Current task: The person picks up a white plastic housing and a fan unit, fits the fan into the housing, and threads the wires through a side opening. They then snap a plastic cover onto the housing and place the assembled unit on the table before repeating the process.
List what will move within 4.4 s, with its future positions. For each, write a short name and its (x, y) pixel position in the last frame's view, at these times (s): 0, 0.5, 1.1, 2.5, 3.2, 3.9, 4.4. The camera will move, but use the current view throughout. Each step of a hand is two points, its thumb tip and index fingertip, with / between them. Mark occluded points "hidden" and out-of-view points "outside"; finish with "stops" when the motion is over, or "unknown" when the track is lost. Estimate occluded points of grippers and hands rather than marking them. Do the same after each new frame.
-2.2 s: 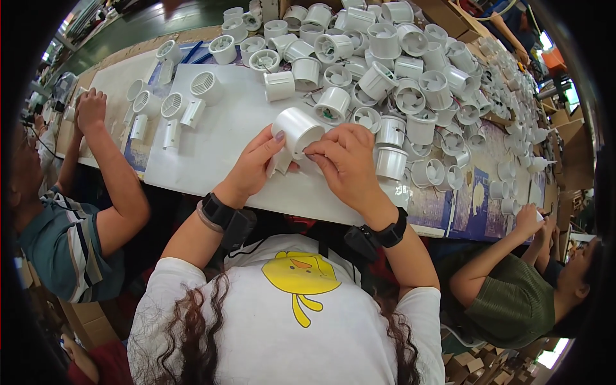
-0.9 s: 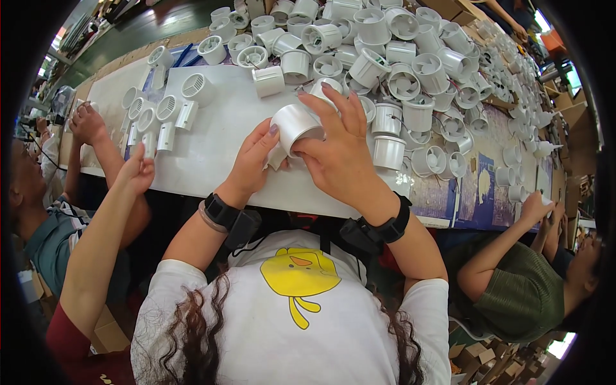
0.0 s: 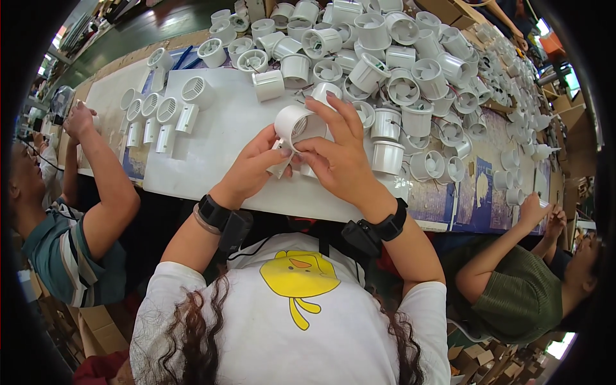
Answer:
white fan housing with handle: (294, 132) (294, 135) (292, 136) (289, 135) (297, 100) (320, 138) (322, 145)
white cylindrical fan unit with wires: (308, 168) (311, 171) (310, 173) (300, 177) (328, 136) (349, 122) (344, 129)
left hand: (285, 141)/(295, 122) (288, 151)/(299, 131) (285, 152)/(298, 133) (284, 152)/(294, 126) (285, 123)/(293, 93) (317, 147)/(330, 131) (320, 148)/(326, 139)
right hand: (308, 156)/(304, 148) (313, 158)/(305, 147) (307, 160)/(300, 150) (305, 168)/(296, 158) (323, 160)/(329, 112) (358, 147)/(334, 85) (349, 158)/(327, 99)

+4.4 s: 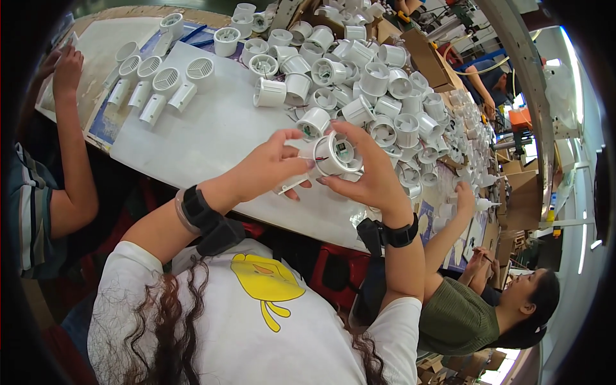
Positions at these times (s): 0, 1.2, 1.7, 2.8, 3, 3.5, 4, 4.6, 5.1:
white fan housing with handle: (308, 162) (309, 156) (312, 166) (318, 167) (305, 155) (307, 167) (308, 181) (303, 186) (301, 190)
white cylindrical fan unit with wires: (337, 154) (333, 148) (331, 158) (331, 147) (314, 136) (314, 146) hidden hidden hidden
left hand: (310, 164)/(311, 157) (301, 174)/(294, 164) (298, 188)/(288, 179) (316, 141)/(323, 124) (317, 140)/(316, 119) (311, 145)/(315, 132) (309, 196)/(323, 153) (309, 200)/(324, 159) (306, 214)/(326, 174)
right hand: (331, 178)/(332, 125) (330, 168)/(324, 127) (325, 182)/(323, 137) (336, 165)/(328, 146) (341, 175)/(338, 157) (330, 163)/(341, 151) (336, 162)/(347, 151) (329, 186)/(326, 175) (327, 187)/(324, 181)

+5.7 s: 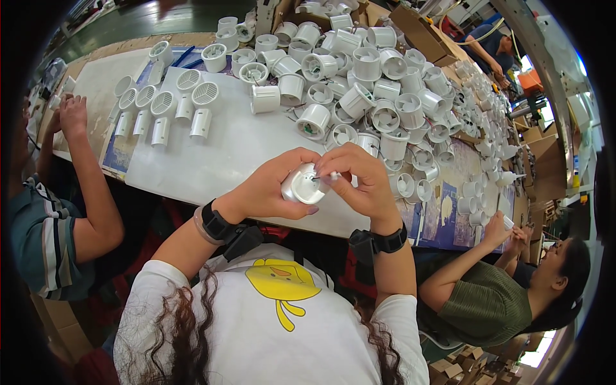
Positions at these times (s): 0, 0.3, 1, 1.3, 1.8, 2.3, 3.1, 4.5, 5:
white fan housing with handle: (304, 185) (311, 191) (294, 171) (296, 165) (300, 147) (298, 150) (325, 154) (329, 160) (348, 137)
left hand: (311, 211)/(322, 165) (317, 203)/(319, 159) (314, 186)/(305, 144) (315, 178)/(305, 133) (299, 154)/(303, 117) (297, 142)/(302, 116) (317, 151)/(323, 117) (327, 175)/(324, 126) (323, 167)/(299, 100)
right hand: (327, 181)/(324, 175) (319, 171)/(322, 166) (323, 156)/(319, 146) (326, 154)/(317, 136) (314, 171)/(321, 126) (321, 153)/(319, 130) (313, 187)/(338, 124) (315, 171)/(343, 131) (373, 138)/(374, 105)

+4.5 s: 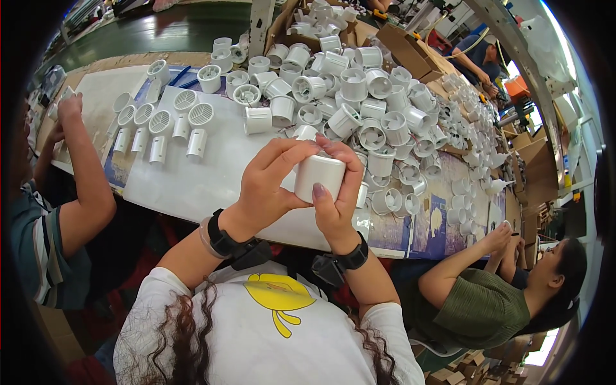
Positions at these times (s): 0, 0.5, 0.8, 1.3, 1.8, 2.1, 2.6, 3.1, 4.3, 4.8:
white fan housing with handle: (319, 178) (336, 157) (298, 172) (301, 180) (324, 168) (257, 88) (137, 69) (150, 64) (164, 69) (164, 69)
white cylindrical fan unit with wires: hidden hidden hidden hidden (335, 163) (259, 78) (137, 64) (150, 62) (165, 65) (165, 65)
white fan housing with handle: (200, 123) (200, 123) (200, 123) (200, 123) (200, 123) (200, 123) (200, 123) (200, 123) hidden (228, 170)
left hand: (317, 193)/(313, 147) (313, 185)/(290, 122) (311, 172)/(310, 137) (324, 194)/(325, 158) (303, 198)/(307, 160) (228, 112)/(233, 94) (139, 79)/(130, 79) (137, 151)/(144, 126) (312, 102)/(309, 77) (214, 205)/(229, 178)
right hand: (306, 189)/(332, 151) (360, 156)/(361, 126) (321, 176)/(330, 142) (324, 176)/(327, 152) (325, 178)/(336, 148) (351, 161)/(357, 135) (353, 154)/(341, 148) (359, 163)/(347, 156) (295, 211)/(295, 201) (304, 227)/(305, 214)

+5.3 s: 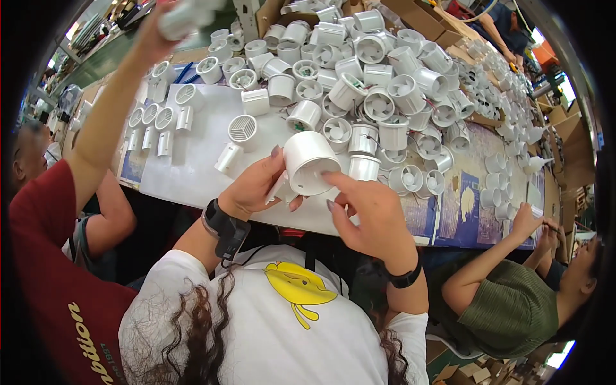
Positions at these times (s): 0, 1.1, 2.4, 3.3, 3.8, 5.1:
white fan housing with handle: (306, 167) (292, 176) (291, 168) (300, 155) (299, 157) (295, 153)
white cylindrical fan unit with wires: (364, 169) (383, 174) (343, 197) hidden hidden (310, 188)
left hand: (280, 150)/(314, 153) (277, 175)/(297, 156) (270, 143)/(310, 144) (282, 147)/(304, 148) (282, 146)/(302, 144) (291, 160)/(301, 141)
right hand: (337, 203)/(331, 180) (388, 181)/(387, 144) (334, 175)/(333, 171) (312, 171)/(312, 165) (310, 173)/(309, 167) (310, 174)/(305, 166)

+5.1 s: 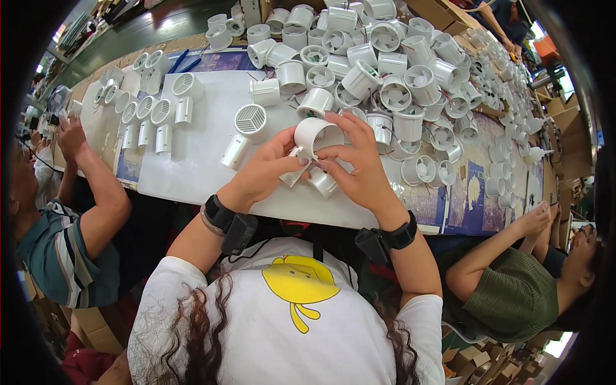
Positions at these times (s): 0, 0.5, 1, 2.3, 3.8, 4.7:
white fan housing with handle: (313, 144) (310, 143) (313, 148) (304, 145) (321, 166) (320, 167)
white cylindrical fan unit with wires: (325, 180) (320, 179) (319, 191) (314, 186) (341, 160) (335, 159)
left hand: (304, 151)/(313, 130) (302, 160)/(307, 127) (301, 166)/(306, 126) (297, 162)/(303, 125) (316, 173)/(313, 149) (312, 179)/(311, 173)
right hand: (324, 165)/(319, 157) (319, 168)/(313, 157) (320, 166)/(314, 158) (318, 169)/(312, 161) (343, 186)/(320, 138) (339, 176)/(319, 145)

